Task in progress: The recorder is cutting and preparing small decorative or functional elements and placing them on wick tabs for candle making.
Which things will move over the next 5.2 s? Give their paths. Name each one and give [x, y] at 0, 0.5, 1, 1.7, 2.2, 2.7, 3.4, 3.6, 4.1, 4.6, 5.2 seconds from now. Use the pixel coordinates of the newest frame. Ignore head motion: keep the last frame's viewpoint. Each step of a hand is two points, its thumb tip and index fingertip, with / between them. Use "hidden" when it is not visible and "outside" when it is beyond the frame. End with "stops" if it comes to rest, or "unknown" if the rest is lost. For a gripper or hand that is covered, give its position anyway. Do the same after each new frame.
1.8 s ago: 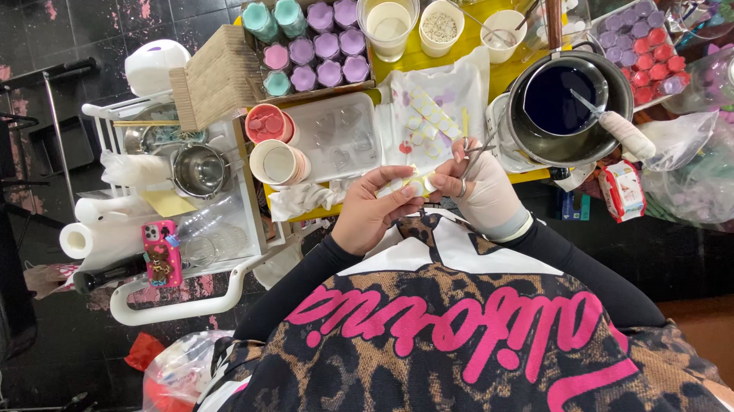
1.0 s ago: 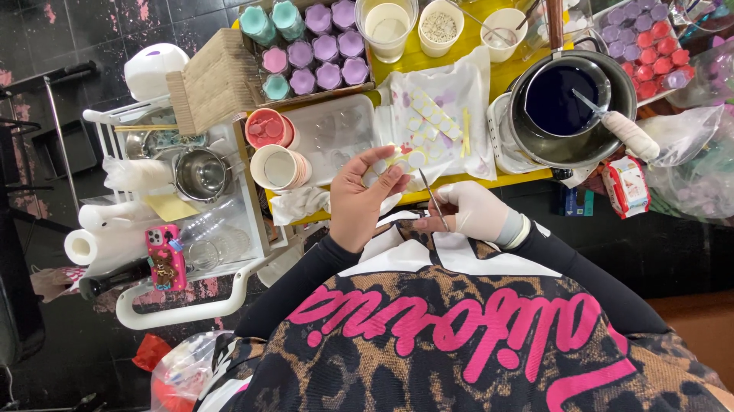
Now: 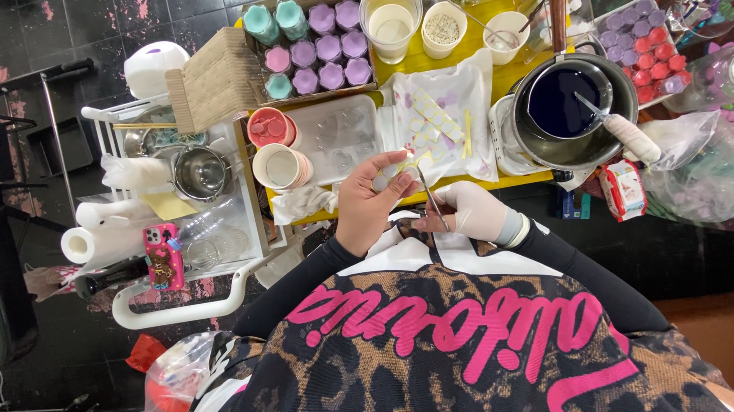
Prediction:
small metal scissors: [430, 197] [430, 197] [430, 197] [431, 197] [429, 193] [425, 179] [445, 158] [440, 153] [456, 153] [456, 157] [421, 185]
yellow strip of white adhesive dots: [396, 171] [396, 169] [396, 168] [397, 168] [397, 166] [406, 155] [408, 155] [400, 165] [411, 163] [404, 149] [406, 149]
left hand: [405, 178]/[404, 156] [405, 175]/[402, 156] [404, 175]/[402, 154] [403, 175]/[403, 155] [404, 173]/[404, 154] [409, 161]/[409, 147] [408, 167]/[408, 144] [409, 174]/[408, 147] [374, 164]/[386, 154] [389, 162]/[388, 163] [397, 163]/[396, 167]
right hand: [420, 228]/[427, 224] [417, 229]/[429, 227] [418, 226]/[427, 228] [418, 227]/[426, 228] [416, 219]/[422, 224] [414, 198]/[425, 209] [423, 168]/[430, 152] [418, 169]/[427, 148] [429, 163]/[447, 151] [431, 166]/[438, 169] [407, 208]/[416, 210]

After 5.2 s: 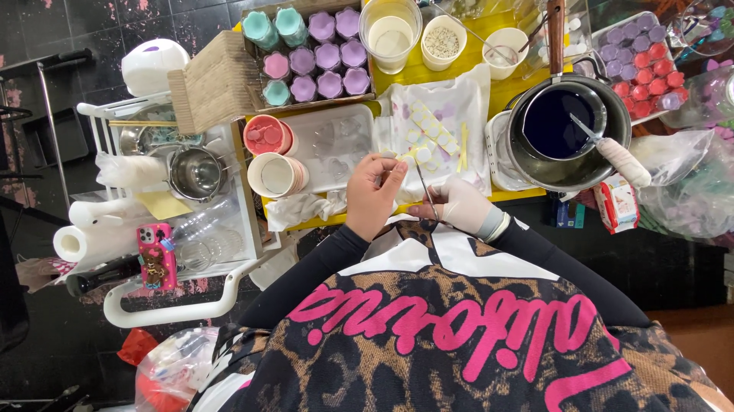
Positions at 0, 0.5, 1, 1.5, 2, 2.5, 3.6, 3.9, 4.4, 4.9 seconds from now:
small metal scissors: [425, 190] [427, 191] [426, 190] [427, 186] [442, 178] [430, 191] [429, 192] [429, 192] [429, 188] [430, 181]
yellow strip of white adhesive dots: [413, 154] [413, 155] [413, 155] [415, 156] [411, 169] [400, 162] [411, 164] stops
left hand: [403, 168]/[402, 172] [403, 168]/[402, 170] [403, 168]/[401, 169] [407, 170]/[405, 172] [413, 174]/[397, 168] [396, 167]/[390, 153] [406, 173]/[411, 175] [407, 173]/[411, 174] [406, 171]/[411, 175] [413, 169]/[417, 177]
right hand: [412, 212]/[420, 215] [411, 214]/[421, 217] [411, 212]/[425, 218] [412, 206]/[444, 218] [426, 191]/[442, 204] [418, 215]/[433, 219] [418, 218]/[432, 220] [418, 217]/[430, 219] [419, 212]/[442, 215] [421, 204]/[451, 213]

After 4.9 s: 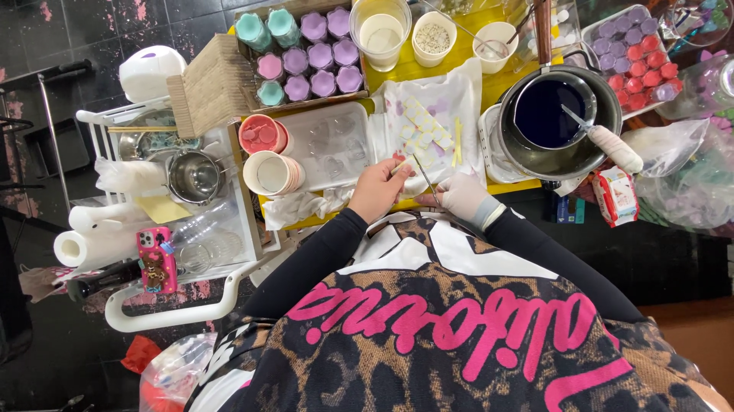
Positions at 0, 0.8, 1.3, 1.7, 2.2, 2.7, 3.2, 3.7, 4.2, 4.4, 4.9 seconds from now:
small metal scissors: [427, 180] [424, 194] [426, 195] [426, 195] [426, 193] [422, 182] [435, 183] [422, 182] [423, 183] [443, 179] [469, 198]
yellow strip of white adhesive dots: [429, 124] [429, 124] [429, 124] [429, 124] [429, 124] [429, 124] [429, 124] [429, 124] [429, 124] [429, 124] [440, 139]
left hand: [409, 168]/[413, 176] [402, 169]/[401, 178] [404, 175]/[402, 183] [405, 175]/[404, 183] [405, 176]/[403, 184] [405, 168]/[399, 175] [424, 176]/[425, 170] [434, 186]/[418, 202] [432, 188]/[421, 198] [426, 165]/[434, 158] [420, 138]/[428, 128]
right hand: [418, 203]/[448, 211] [416, 220]/[430, 219] [416, 221]/[433, 222] [416, 220]/[433, 222] [418, 217]/[442, 224] [412, 201]/[441, 209] [418, 201]/[421, 204] [428, 198]/[439, 195] [424, 204]/[425, 196] [434, 202]/[442, 205] [460, 224]/[466, 230]

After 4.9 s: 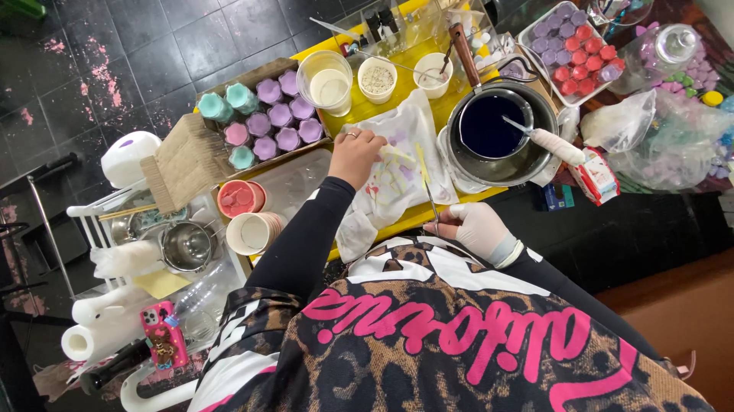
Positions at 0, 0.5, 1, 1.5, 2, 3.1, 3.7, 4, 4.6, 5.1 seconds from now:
small metal scissors: [432, 204] [423, 200] [394, 213] [393, 215] [393, 215] [394, 203] stops
yellow strip of white adhesive dots: [396, 154] [379, 153] [365, 196] [369, 195] [369, 194] [375, 189] [362, 177] [374, 185] [374, 184] [371, 190]
left hand: [379, 158]/[383, 147] [368, 165]/[366, 155] [354, 200]/[364, 206] [365, 205]/[375, 206] [365, 204]/[375, 205] [373, 192]/[380, 203] [359, 185]/[369, 190] [366, 192]/[376, 198] [368, 194]/[375, 201] [368, 195]/[373, 204]
right hand: [430, 230]/[437, 234] [416, 218]/[428, 218] [401, 239]/[421, 234] [398, 239]/[416, 240] [399, 237]/[417, 237] [400, 211]/[399, 224] [399, 219]/[414, 223] [398, 223]/[414, 224] [401, 222]/[413, 223] [399, 226]/[421, 227]

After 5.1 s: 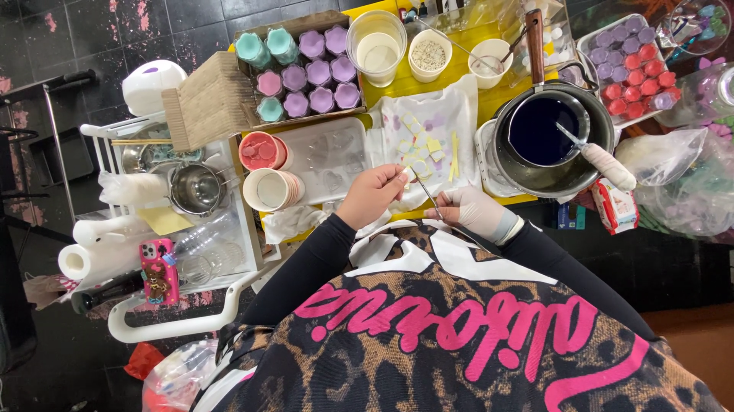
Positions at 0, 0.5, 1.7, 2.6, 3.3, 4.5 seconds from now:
left hand: [405, 177]/[407, 187] [411, 177]/[412, 185] [410, 177]/[414, 184] [411, 180]/[411, 191] [400, 164]/[403, 170] [409, 183]/[411, 191]

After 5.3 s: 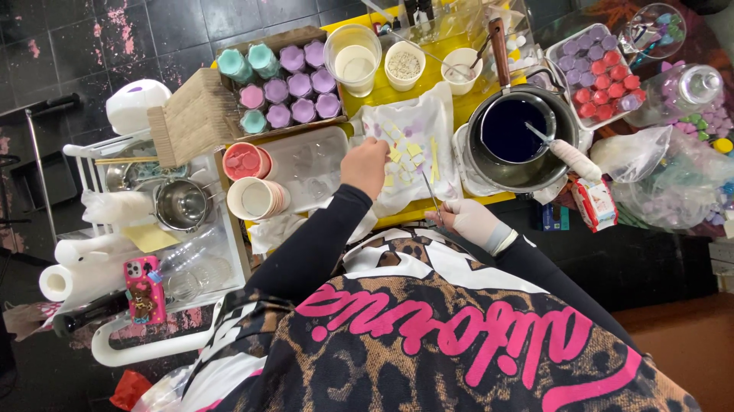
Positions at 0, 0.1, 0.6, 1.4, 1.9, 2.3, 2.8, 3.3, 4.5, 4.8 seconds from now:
small metal scissors: [432, 197] [434, 200] [437, 205] [409, 208] [415, 207] stops
yellow strip of white adhesive dots: [393, 132] [393, 129] [392, 120] [374, 184] [385, 176] [396, 182] [397, 186] [397, 186] [389, 185] [390, 186]
left hand: [389, 159]/[384, 158] [386, 149]/[394, 144] [390, 134]/[393, 131] [371, 188]/[379, 184] [382, 184]/[392, 189] [394, 191]/[401, 197] [395, 195]/[401, 199] [394, 193]/[402, 197] [391, 190]/[394, 200] [393, 191]/[395, 205]
right hand: [437, 214]/[434, 222] [435, 218]/[434, 226] [439, 221]/[440, 230] [407, 226]/[426, 229] [414, 227]/[429, 232] stops

